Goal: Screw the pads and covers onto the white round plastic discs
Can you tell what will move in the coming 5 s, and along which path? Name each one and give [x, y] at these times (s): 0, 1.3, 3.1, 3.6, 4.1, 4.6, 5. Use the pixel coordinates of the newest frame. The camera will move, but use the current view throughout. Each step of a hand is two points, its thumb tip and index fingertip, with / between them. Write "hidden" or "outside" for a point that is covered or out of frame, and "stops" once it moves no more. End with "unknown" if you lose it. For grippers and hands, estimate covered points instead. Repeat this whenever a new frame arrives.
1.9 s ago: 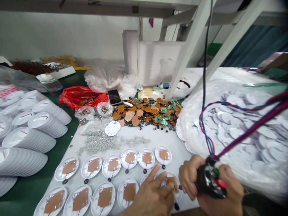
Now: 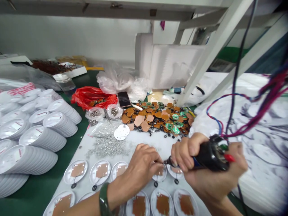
black electric screwdriver: [206, 156] [234, 201] [157, 114] [153, 127] stops
left hand: [162, 164]/[161, 167] [191, 215]/[184, 214] [168, 197]/[169, 199] [152, 146]/[159, 139] [169, 174]/[182, 158] [169, 173]/[180, 158] [170, 173]/[180, 156]
right hand: [241, 140]/[198, 158] [241, 176]/[211, 194] [150, 116]/[155, 111] [172, 151]/[170, 150] [176, 178]/[173, 182] [178, 173]/[171, 174] [168, 170]/[168, 171]

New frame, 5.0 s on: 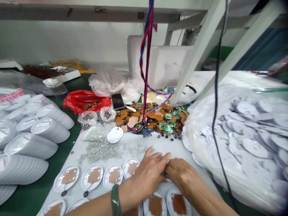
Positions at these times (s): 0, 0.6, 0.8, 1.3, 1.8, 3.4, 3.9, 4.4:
white disc with brown board and wired black ring: [179, 204] [179, 204] [179, 204] [179, 204] [181, 206] [181, 207] [181, 203] [180, 214]
left hand: [163, 174]/[172, 155] [165, 175]/[172, 162] [164, 175]/[171, 161] [164, 175]/[171, 157] [173, 213]/[180, 198] outside/[180, 200] outside/[180, 199] outside/[182, 203]
right hand: [162, 170]/[161, 171] [168, 168]/[164, 174] [167, 169]/[163, 173] [175, 179]/[166, 176] unknown

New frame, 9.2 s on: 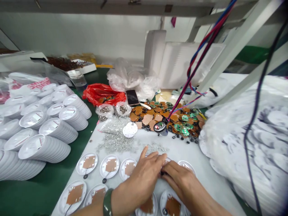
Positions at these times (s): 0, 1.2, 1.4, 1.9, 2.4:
left hand: [159, 170]/[168, 158] [162, 170]/[170, 158] [162, 172]/[169, 158] [138, 170]/[156, 155] [138, 171]/[151, 159]
right hand: [166, 172]/[161, 173] [165, 171]/[165, 177] [170, 179]/[161, 177] [174, 176]/[164, 175] [144, 175]/[144, 178]

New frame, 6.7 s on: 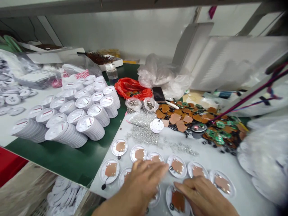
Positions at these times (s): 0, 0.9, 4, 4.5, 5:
left hand: [152, 182]/[166, 164] [146, 162]/[159, 153] [144, 196]/[152, 176] [140, 196]/[144, 168] [132, 157]/[141, 146]
right hand: [184, 188]/[169, 185] [156, 170]/[155, 175] [145, 199]/[142, 203] [153, 178]/[145, 181] [138, 160]/[134, 162]

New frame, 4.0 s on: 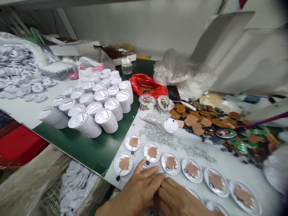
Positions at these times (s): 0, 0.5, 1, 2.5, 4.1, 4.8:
left hand: [157, 193]/[167, 176] [154, 194]/[161, 167] [145, 154]/[155, 145] [131, 181]/[146, 166] [137, 186]/[145, 166] [138, 185]/[146, 167]
right hand: [159, 197]/[154, 200] [169, 178]/[161, 180] [152, 157]/[147, 159] unknown

